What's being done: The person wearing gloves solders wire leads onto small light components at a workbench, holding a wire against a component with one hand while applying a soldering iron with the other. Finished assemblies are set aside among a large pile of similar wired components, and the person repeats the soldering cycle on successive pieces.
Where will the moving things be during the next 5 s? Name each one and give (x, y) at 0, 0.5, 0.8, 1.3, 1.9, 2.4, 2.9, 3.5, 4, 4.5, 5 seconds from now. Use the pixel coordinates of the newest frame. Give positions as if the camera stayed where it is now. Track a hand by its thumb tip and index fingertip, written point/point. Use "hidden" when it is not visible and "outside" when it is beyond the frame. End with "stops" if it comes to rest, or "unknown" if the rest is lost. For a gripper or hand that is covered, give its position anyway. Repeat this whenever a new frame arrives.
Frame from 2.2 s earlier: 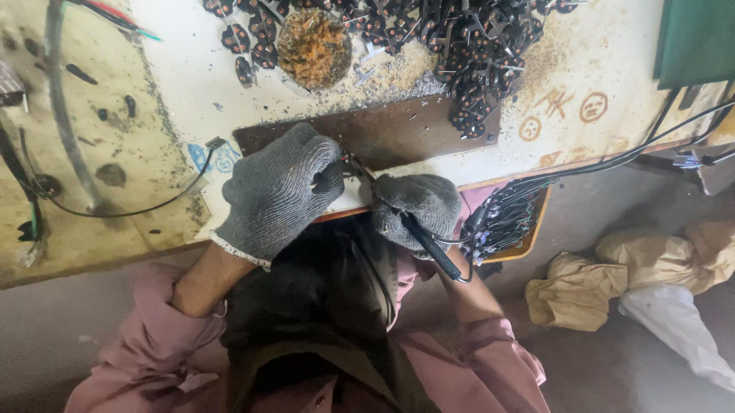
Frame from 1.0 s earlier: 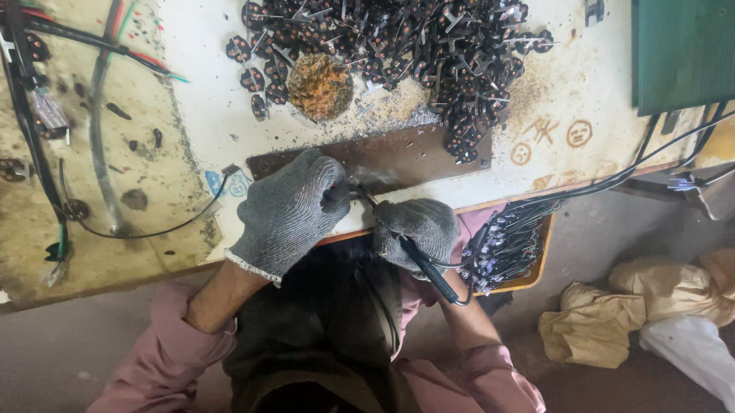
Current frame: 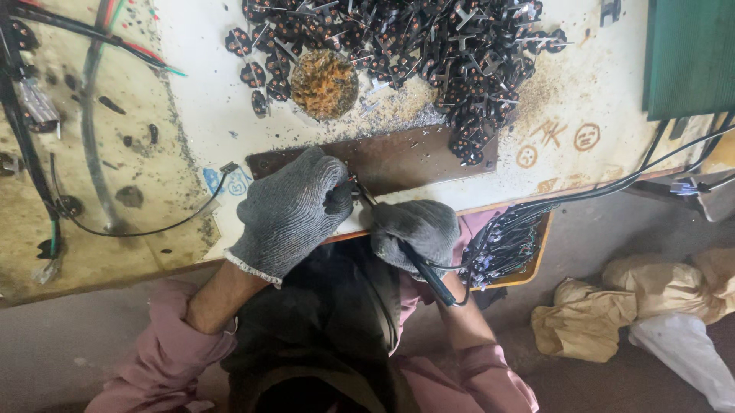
blue-handled soldering iron: (404, 247) (491, 279) (455, 203) (435, 221) (413, 202) (377, 236) (437, 240) (411, 215) (436, 194) (431, 190) (429, 193)
black cable with red and green leads: (348, 180) (326, 184) (335, 181) (335, 179) (333, 180) (332, 182) (351, 186) (307, 198) hidden hidden hidden
small round black component with metal bracket: hidden hidden hidden (394, 160) (396, 158) (397, 157) (388, 153) (387, 148) (387, 144) stops
left hand: (345, 192)/(338, 181) (323, 187)/(317, 180) (330, 191)/(322, 185) (328, 190)/(318, 186) (328, 190)/(317, 185) (326, 191)/(319, 183) (343, 193)/(336, 189) (292, 224)/(281, 207) (379, 284)/(369, 272) (354, 247)/(349, 230) (361, 243)/(356, 226)
right hand: (380, 235)/(381, 220) (466, 224)/(472, 214) (436, 147)/(453, 132) (408, 171)/(423, 160) (389, 175)/(396, 146) (387, 195)/(376, 178) (407, 211)/(401, 209) (368, 186)/(394, 165) (415, 155)/(441, 134) (409, 155)/(433, 134) (403, 159)/(425, 146)

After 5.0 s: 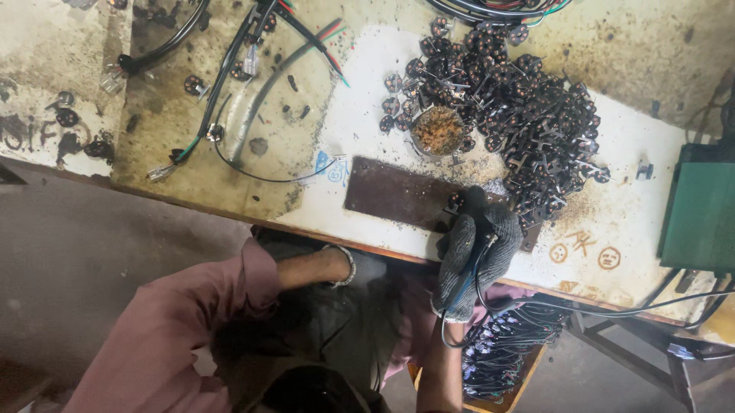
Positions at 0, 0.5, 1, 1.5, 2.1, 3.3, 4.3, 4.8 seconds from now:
blue-handled soldering iron: (475, 256) (473, 256) (468, 253) (471, 279) (436, 286) (446, 286) (455, 286) (453, 263)
black cable with red and green leads: (172, 41) (172, 41) (172, 41) (283, 152) (394, 263) (375, 250) (383, 258) (383, 163)
small round black component with metal bracket: (454, 203) (453, 203) (451, 203) (455, 204) (455, 204) (455, 204) (455, 204) (447, 219)
left hand: (382, 288)/(382, 273) (379, 297)/(384, 290) (300, 190)/(321, 165) (198, 27)/(205, 10) (402, 276)/(401, 266) (381, 247)/(386, 245) (394, 259)/(392, 248) (417, 160)/(410, 149)
right hand: (464, 221)/(486, 217) (462, 224)/(484, 216) (452, 218)/(461, 202) (480, 233)/(466, 238) (456, 240)/(465, 254) (403, 261)/(442, 245) (406, 266)/(447, 242) (432, 227)/(457, 212)

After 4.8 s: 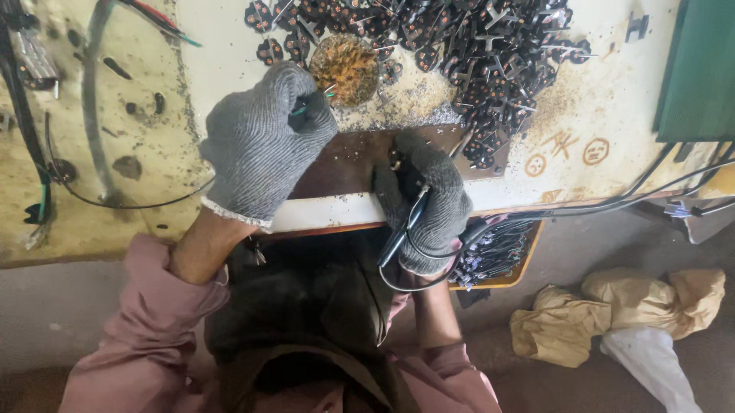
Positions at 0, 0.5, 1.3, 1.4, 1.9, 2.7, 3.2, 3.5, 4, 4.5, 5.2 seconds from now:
blue-handled soldering iron: (415, 206) (402, 209) (420, 235) (414, 241) (413, 236) (408, 238) (414, 237) (415, 229) (491, 280) (423, 214) (392, 225)
black cable with red and green leads: (301, 109) (317, 175) (350, 172) (349, 170) (351, 173) (352, 172) (356, 172) (354, 169) (349, 176) (351, 182) (337, 183)
small round black component with metal bracket: (396, 157) (359, 163) (356, 160) (356, 160) (356, 160) hidden hidden hidden hidden hidden (347, 173)
left hand: (330, 102)/(313, 94) (323, 176)/(312, 169) (345, 186)/(337, 174) (345, 183)/(339, 173) (354, 178)/(345, 169) (353, 181)/(344, 177) (355, 184)/(347, 176) (357, 176)/(346, 173) (348, 183)/(338, 180) (349, 192)/(336, 189) (326, 189)/(328, 178)
right hand: (382, 171)/(405, 147) (363, 183)/(388, 153) (392, 218)/(393, 200) (386, 226)/(383, 207) (386, 215)/(388, 195) (378, 212)/(377, 200) (381, 219)/(386, 198) (385, 211)/(396, 183) (430, 243)/(438, 201) (398, 168)/(396, 148) (352, 206)/(356, 186)

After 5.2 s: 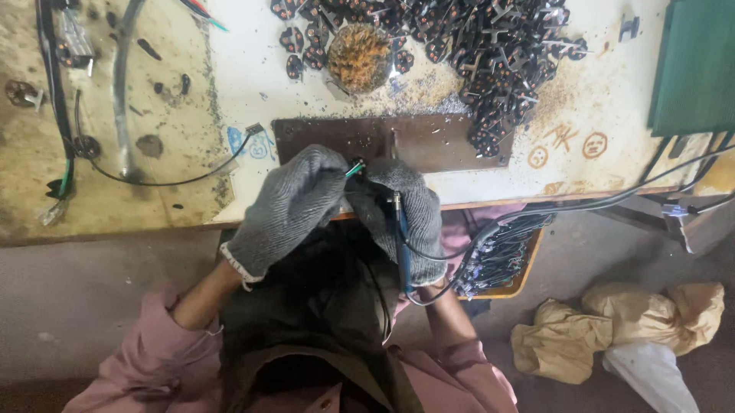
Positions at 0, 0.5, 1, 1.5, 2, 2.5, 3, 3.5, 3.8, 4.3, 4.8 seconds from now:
blue-handled soldering iron: (400, 218) (421, 215) (421, 225) (423, 221) (443, 217) (427, 215) (406, 215) (401, 210) (402, 209) (430, 225) (415, 241)
black cable with red and green leads: (347, 174) (342, 183) (339, 181) (346, 185) (299, 119) (325, 108) (361, 178) (364, 177) (363, 169) stops
small round black component with metal bracket: (357, 164) (346, 147) (337, 138) (357, 148) (289, 80) (321, 53) hidden hidden hidden hidden hidden
left hand: (337, 178)/(339, 168) (344, 194)/(342, 187) (345, 190)/(339, 182) (352, 194)/(347, 186) (313, 141)/(304, 134) (346, 111)/(337, 107) (351, 190)/(355, 180) (354, 179)/(357, 167) (352, 178)/(353, 166) (354, 176)/(355, 163) (356, 181)/(356, 170)
right hand: (360, 200)/(365, 179) (368, 200)/(405, 165) (375, 206)/(409, 181) (370, 206)/(387, 181) (401, 185)/(444, 169) (392, 178)/(399, 167) (368, 185)/(379, 163) (358, 196)/(383, 164) (360, 190)/(385, 162) (381, 199)/(395, 178) (388, 225)/(386, 211)

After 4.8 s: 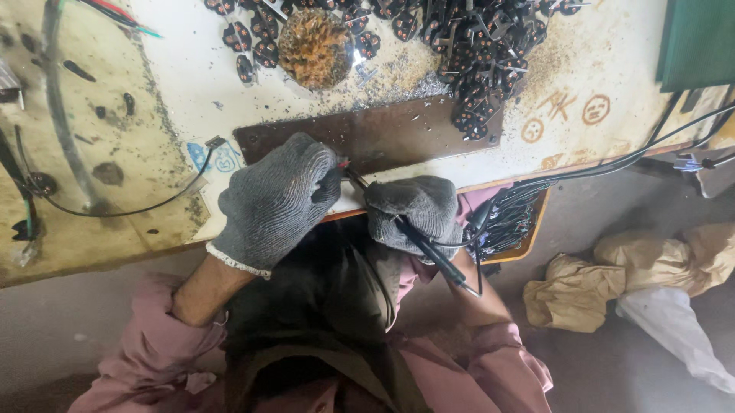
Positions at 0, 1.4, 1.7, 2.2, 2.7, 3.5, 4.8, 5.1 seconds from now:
blue-handled soldering iron: (408, 227) (397, 234) (396, 232) (447, 210) (420, 118) (399, 195) (426, 170) (420, 176)
black cable with red and green leads: (341, 164) (342, 168) (340, 169) (342, 168) (313, 162) (313, 161) hidden hidden
left hand: (334, 177)/(332, 166) (336, 185)/(334, 166) (335, 180)/(330, 171) (337, 174)/(329, 173) (309, 173)/(306, 170) (308, 173)/(304, 169) (187, 82)/(147, 29) outside
right hand: (378, 213)/(375, 199) (372, 215)/(367, 201) (374, 207)/(370, 202) (419, 195)/(414, 183) (383, 72)/(414, 39) (387, 158)/(385, 128) (399, 135)/(430, 120) (394, 141)/(415, 124)

